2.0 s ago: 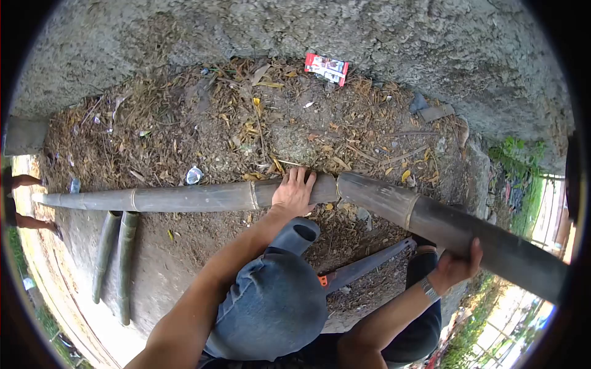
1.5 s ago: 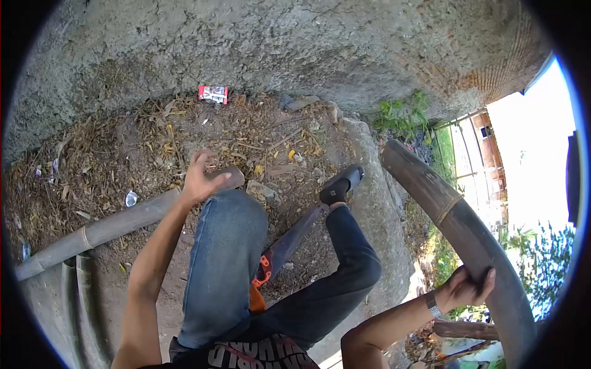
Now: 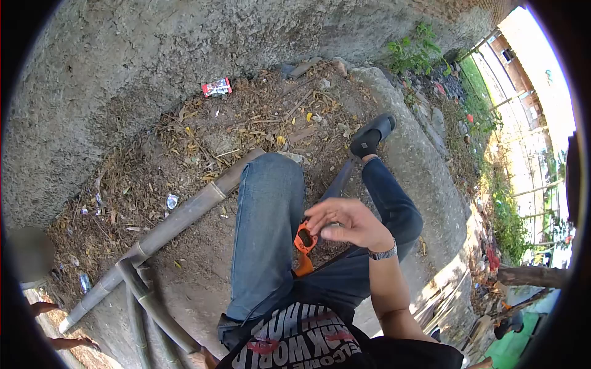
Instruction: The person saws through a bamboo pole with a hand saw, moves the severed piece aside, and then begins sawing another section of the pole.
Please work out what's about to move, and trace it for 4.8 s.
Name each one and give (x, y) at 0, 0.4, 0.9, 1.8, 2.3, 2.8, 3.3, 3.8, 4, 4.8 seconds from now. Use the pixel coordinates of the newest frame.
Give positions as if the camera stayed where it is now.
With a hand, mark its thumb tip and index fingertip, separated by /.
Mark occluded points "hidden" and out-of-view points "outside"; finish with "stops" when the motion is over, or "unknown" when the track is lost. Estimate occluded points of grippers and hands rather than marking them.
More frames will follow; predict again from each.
long bamboo pole: (171, 226) (171, 226) (187, 210) (290, 126) (238, 168) (258, 144) (272, 161) (240, 162) (237, 164) (203, 192)
short bamboo section: (155, 309) (194, 282) stops
hand saw with orange handle: (330, 196) (323, 210) (324, 210) (322, 213) (331, 199) (331, 199) (331, 199) (323, 206) (323, 208) (442, 170)
left hand: (191, 332)/(172, 333) (187, 242)/(165, 226) (191, 227)/(177, 205) (303, 138)/(322, 118) (206, 207)/(192, 185) (188, 214)/(178, 187) (185, 218)/(177, 203) (191, 201)/(183, 186) (193, 205)/(185, 191) (154, 273)/(135, 286)
right hand: (324, 228)/(310, 210) (289, 236)/(304, 219) (287, 237)/(304, 222) (281, 232)/(302, 224) (299, 185)/(300, 192) (298, 104)/(303, 109) (314, 129)/(319, 135) (292, 246)/(302, 235) (292, 239)/(301, 234) (444, 249)/(448, 202)

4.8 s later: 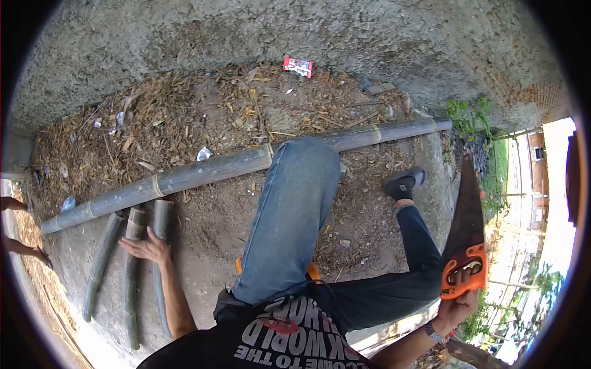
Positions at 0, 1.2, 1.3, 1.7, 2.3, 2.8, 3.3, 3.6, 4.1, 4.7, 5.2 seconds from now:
long bamboo pole: (245, 161) (298, 150) (305, 147) (308, 149) (339, 166) (321, 165) (298, 170) (287, 169) (279, 175) (306, 171) (291, 167)
hand saw with orange handle: (465, 235) (394, 191) (401, 206) (375, 216) (375, 216) (375, 216) (375, 216) (375, 216) (431, 238) (517, 270) (366, 186)
left hand: (156, 224)/(129, 230) (293, 165)/(292, 131) (297, 164)/(298, 133) (296, 161)/(297, 133) (290, 183)/(296, 154) (263, 185)/(262, 153) (244, 193)/(237, 164) (237, 192)/(226, 165) (206, 180)/(178, 165) (297, 157)/(282, 133) (332, 153)/(318, 147)
right hand: (457, 296)/(472, 263) (407, 212)/(407, 213) (403, 215)/(407, 216) (383, 152)/(389, 158) (406, 141)/(403, 149) (394, 148)/(396, 158) (328, 234)/(340, 233) (336, 243)/(343, 242) (401, 273)/(400, 269) (480, 286)/(487, 285) (378, 227)/(379, 225)

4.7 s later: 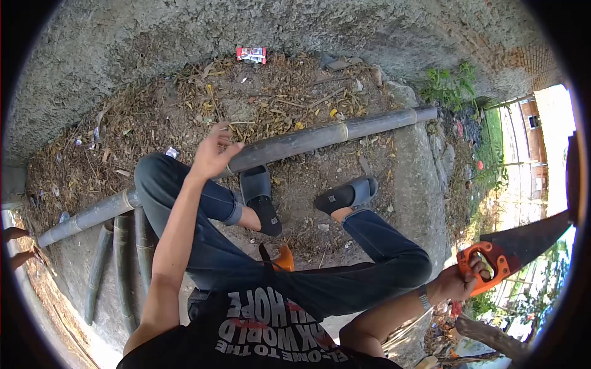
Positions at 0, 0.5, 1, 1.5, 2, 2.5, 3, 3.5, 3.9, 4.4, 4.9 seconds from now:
hand saw with orange handle: (517, 247) (332, 164) (314, 173) (311, 176) (313, 178) (311, 179) (311, 181) (319, 194) (318, 193) (316, 185) (302, 141)
left hand: (237, 143)/(224, 122) (289, 135)/(276, 131) (287, 134)/(276, 135) stops
right hand: (469, 270)/(478, 269) (340, 207)/(341, 205) (327, 208)/(327, 203) (325, 209)/(324, 207) (325, 213)/(324, 210) (324, 212)/(324, 209) (324, 216)/(324, 216) (331, 227)/(330, 225) (331, 228)/(331, 225) (329, 218)/(328, 217) (314, 174)/(313, 172)

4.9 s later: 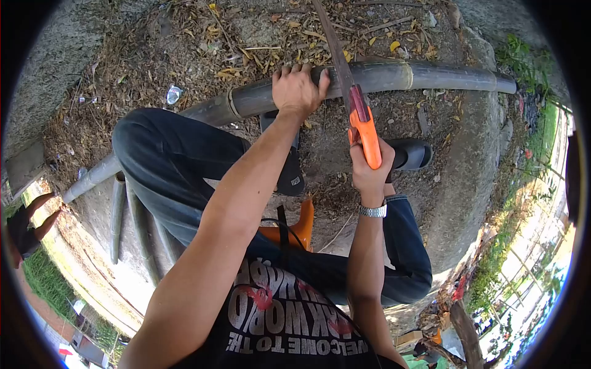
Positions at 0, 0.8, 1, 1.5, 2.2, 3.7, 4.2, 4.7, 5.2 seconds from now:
long bamboo pole: (259, 98) (261, 97) (260, 97) (260, 97) (260, 97) (261, 97) (260, 97) (301, 85) (298, 184)
hand saw with orange handle: (347, 78) (355, 148) (357, 169) (359, 160) (356, 165) (357, 178) (357, 165) (380, 117) (406, 320)
left hand: (325, 71)/(308, 70) (325, 71)/(308, 69) (325, 71)/(308, 70) (325, 71)/(307, 69) (320, 69)/(307, 69) (322, 72)/(310, 67) (322, 69)/(313, 67) (321, 65)/(311, 58) unknown
right hand: (355, 143)/(355, 138) (355, 213)/(355, 208) (355, 232)/(356, 227) (359, 219)/(359, 216) (356, 221)/(356, 206) (358, 223)/(357, 216) (358, 227)/(360, 221) (348, 175)/(357, 170) unknown

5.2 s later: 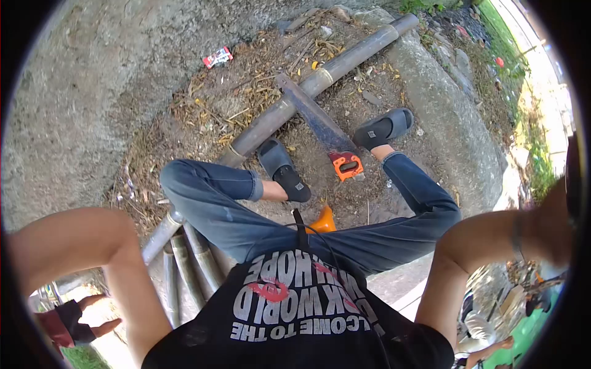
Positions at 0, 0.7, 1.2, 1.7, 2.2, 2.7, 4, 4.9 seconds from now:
long bamboo pole: (257, 132) (257, 132) (257, 132) (257, 132) (257, 132) (257, 132) (257, 132) (243, 127)
hand saw with orange handle: (323, 127) (323, 127) (323, 127) (323, 127) (323, 127) (325, 127) outside (310, 130)

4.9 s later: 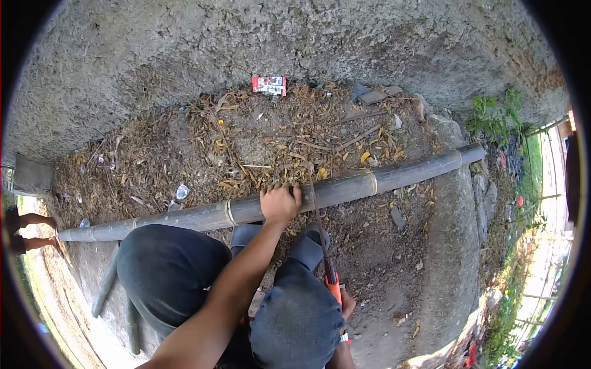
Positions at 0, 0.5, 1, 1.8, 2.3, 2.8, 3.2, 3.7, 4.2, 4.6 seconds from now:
long bamboo pole: (254, 208) (257, 205) (293, 213) (312, 218) (313, 214) (310, 210) (290, 203) (283, 201) (266, 203) (286, 211)
hand saw with orange handle: (324, 244) (324, 233) (329, 247) (321, 230) (329, 258) (322, 246) (322, 250) (321, 227) (315, 205) (313, 200)
left hand: (295, 183)/(287, 188) (295, 183)/(288, 188) (298, 183)/(288, 187) (296, 182)/(288, 187) (298, 183)/(289, 188) (295, 187)/(290, 185) (298, 189)/(290, 181) (302, 205)/(296, 179) stops
right hand: (330, 288)/(331, 296) (334, 276)/(334, 277) (335, 302)/(337, 294) (328, 290)/(333, 284) (336, 307)/(340, 299) (333, 301)/(334, 294) (331, 301)/(331, 289) (329, 281)/(333, 281) (323, 261)/(328, 262) (321, 264)/(326, 262)

